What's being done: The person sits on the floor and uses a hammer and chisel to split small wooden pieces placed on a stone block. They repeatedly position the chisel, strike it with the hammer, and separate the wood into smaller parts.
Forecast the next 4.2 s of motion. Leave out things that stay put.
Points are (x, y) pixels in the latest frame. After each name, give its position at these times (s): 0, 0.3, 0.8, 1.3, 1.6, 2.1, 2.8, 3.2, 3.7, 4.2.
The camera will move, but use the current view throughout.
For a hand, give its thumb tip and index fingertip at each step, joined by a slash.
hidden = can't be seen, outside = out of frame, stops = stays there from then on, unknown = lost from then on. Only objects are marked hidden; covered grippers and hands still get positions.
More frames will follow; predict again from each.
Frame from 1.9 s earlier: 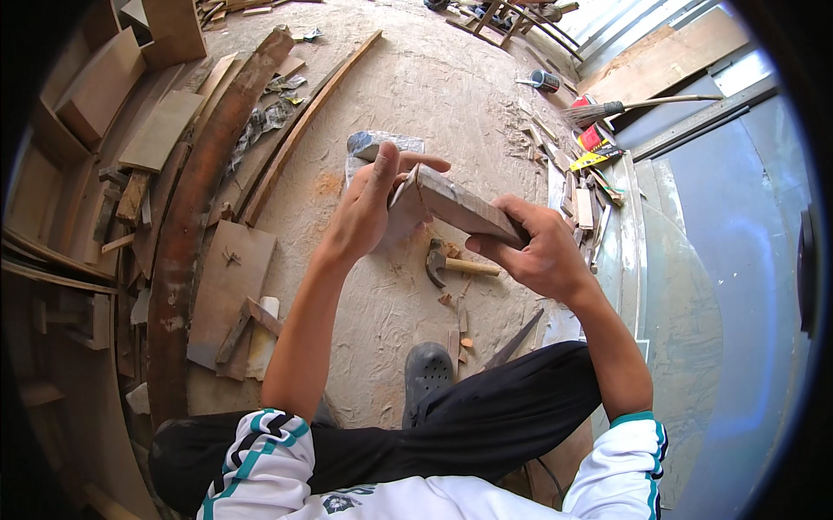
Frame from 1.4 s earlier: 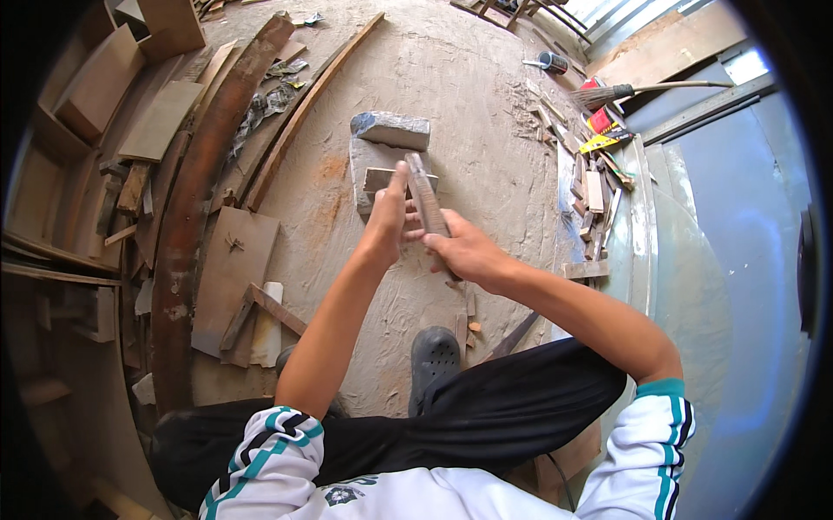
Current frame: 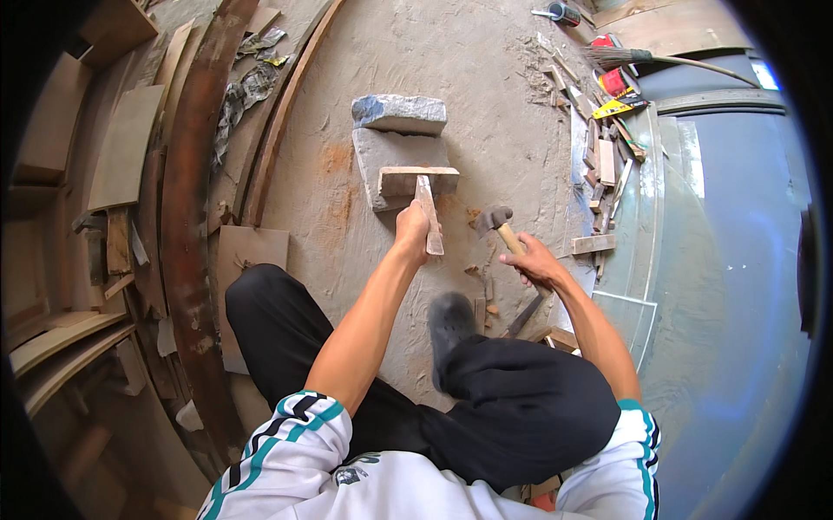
V-shaped wooden corner piece: (428, 213) (435, 217) (434, 222) (436, 222) (432, 225) (434, 217) (374, 253) (341, 276) (294, 305) (316, 341)
claw hammer with wooden handle: (509, 238) (501, 190) (470, 154) (457, 169) (478, 169) (510, 265) (460, 244) (455, 300) stops
left hand: (420, 200)/(435, 208) (421, 200)/(441, 208) (419, 203)/(438, 211) (419, 202)/(440, 212) (416, 204)/(435, 214) (414, 194)/(434, 199) (358, 254)/(375, 220) (354, 293)/(348, 260) (354, 310)/(310, 283) (329, 366)/(288, 317)
right hand: (501, 258)/(510, 253) (496, 198)/(501, 209) (463, 168)/(470, 165) (458, 172)/(467, 174) (474, 178)/(483, 191) (512, 277)/(527, 270) (471, 244)/(484, 231) (416, 238)/(417, 232) (331, 315)/(319, 284) (366, 329)/(343, 306)

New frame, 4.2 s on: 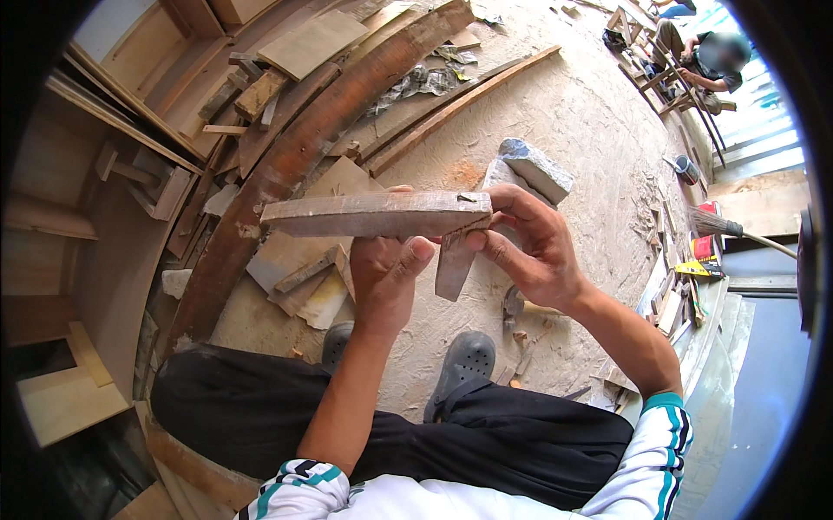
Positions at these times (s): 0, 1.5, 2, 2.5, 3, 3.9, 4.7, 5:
V-shaped wooden corner piece: (423, 224) (453, 227) (488, 249) (552, 251) (539, 242) (529, 243) (536, 250) (536, 250)
left hand: (426, 243)/(409, 194) (422, 210)/(411, 195) (498, 240)/(483, 220) (517, 262)/(528, 231) (499, 230)/(511, 203) (470, 213)/(463, 189) (325, 195)/(321, 201) (354, 164)/(345, 166)
right hand: (475, 240)/(468, 211) (486, 213)/(460, 204) (528, 247)/(512, 250) (548, 264)/(531, 257) (540, 267)/(527, 258) (529, 250)/(522, 258) (532, 308)/(537, 299) (520, 330)/(526, 319)

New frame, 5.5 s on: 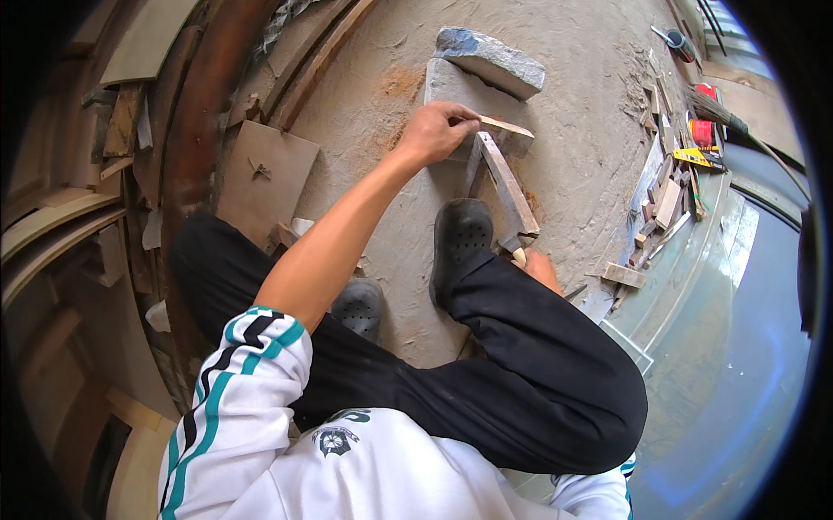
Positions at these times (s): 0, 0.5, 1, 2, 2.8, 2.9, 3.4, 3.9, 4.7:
claw hammer with wooden handle: (518, 255) (520, 257) (520, 256) (517, 250) (512, 244) (514, 240) (527, 209) (558, 178) (544, 153)
small metal nail: (474, 123) (484, 138) stops
left hand: (477, 124)/(474, 118) (483, 139)/(482, 133) (481, 140)/(483, 132) (485, 129)/(484, 125) (483, 129)/(474, 127) stops
right hand: (514, 264)/(525, 260) (509, 264)/(522, 262) (510, 263)/(523, 262) (510, 259)/(522, 257) (518, 254)/(527, 252) (518, 248)/(528, 246) (525, 216)/(536, 216) (556, 181)/(550, 172) (542, 156)/(540, 144)

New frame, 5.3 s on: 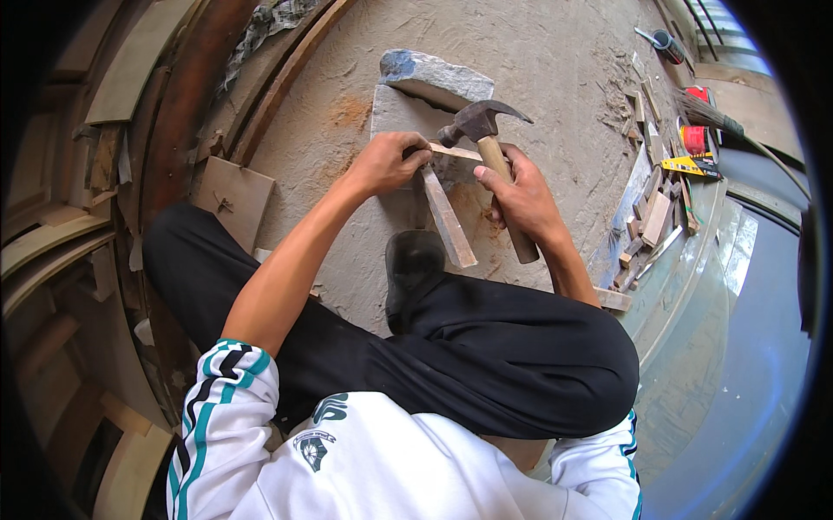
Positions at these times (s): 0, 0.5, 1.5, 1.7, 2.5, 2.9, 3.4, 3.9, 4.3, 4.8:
claw hammer with wooden handle: (495, 161) (489, 157) (493, 149) (477, 165) (477, 212) (468, 224) (466, 221) (464, 221) (472, 229) (472, 227)
left hand: (429, 155)/(427, 149) (428, 157)/(427, 150) (424, 160)/(421, 154) (425, 161)/(423, 153) (427, 156)/(425, 147) (425, 161)/(423, 152) (420, 155)/(422, 142) (399, 170)/(423, 135) stops
right hand: (477, 169)/(486, 155) (473, 164)/(478, 152) (480, 160)/(483, 144) (474, 170)/(476, 159) (437, 221)/(469, 219) (428, 222)/(455, 224) (430, 212)/(451, 212) (432, 215)/(452, 212) (443, 221)/(460, 218) (443, 217)/(458, 216)

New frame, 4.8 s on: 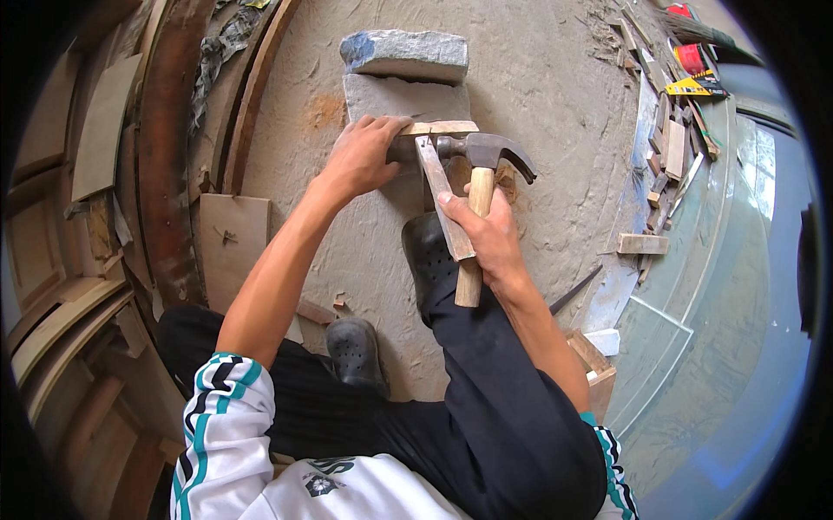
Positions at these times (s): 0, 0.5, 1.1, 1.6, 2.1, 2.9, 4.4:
claw hammer with wooden handle: (480, 198) (491, 180) (493, 115) (492, 117) (493, 143) (484, 136) (480, 143)
left hand: (394, 159)/(406, 118) (429, 142)/(424, 134) (428, 144)/(425, 137) (428, 144)/(425, 140) (429, 147)/(426, 141) (423, 153)/(424, 146) (414, 174)/(452, 190)
right hand: (444, 194)/(464, 190) (468, 177)/(480, 190) (479, 121)/(488, 125) (478, 124)/(486, 128) (478, 150)/(492, 143) (477, 147)/(481, 120) (476, 148)/(481, 122)

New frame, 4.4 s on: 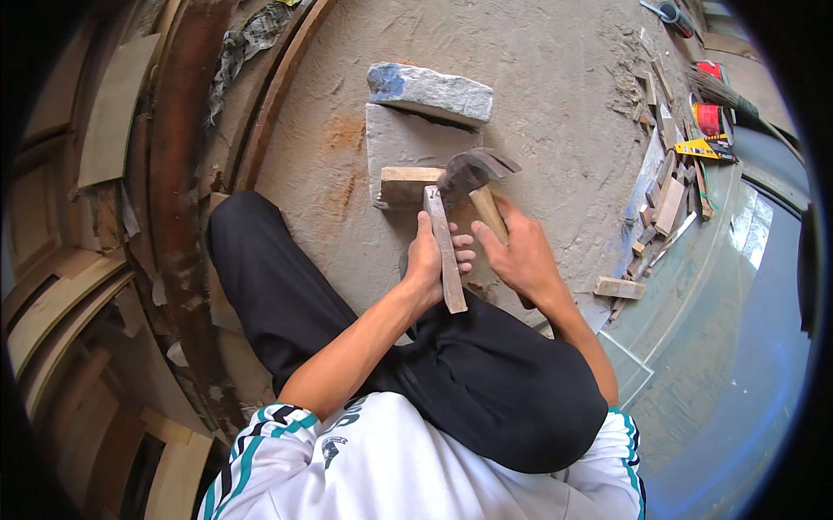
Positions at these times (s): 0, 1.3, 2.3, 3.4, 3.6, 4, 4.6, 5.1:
claw hammer with wooden handle: (487, 209) (500, 192) (492, 217) (490, 207) (526, 168) (509, 136) (490, 197) (518, 198)
left hand: (421, 212)/(453, 230) (423, 212)/(451, 229) (423, 211)/(451, 230) (422, 210)/(450, 230) (419, 210)/(449, 229) (420, 211)/(450, 229) (423, 210)/(453, 230) (404, 203)/(403, 168)
right hand: (483, 216)/(491, 187) (490, 203)/(496, 174) (483, 234)/(486, 212) (489, 201)/(493, 189) (507, 176)/(511, 165) (495, 149)/(498, 133) (488, 193)/(493, 180) (489, 204)/(504, 196)

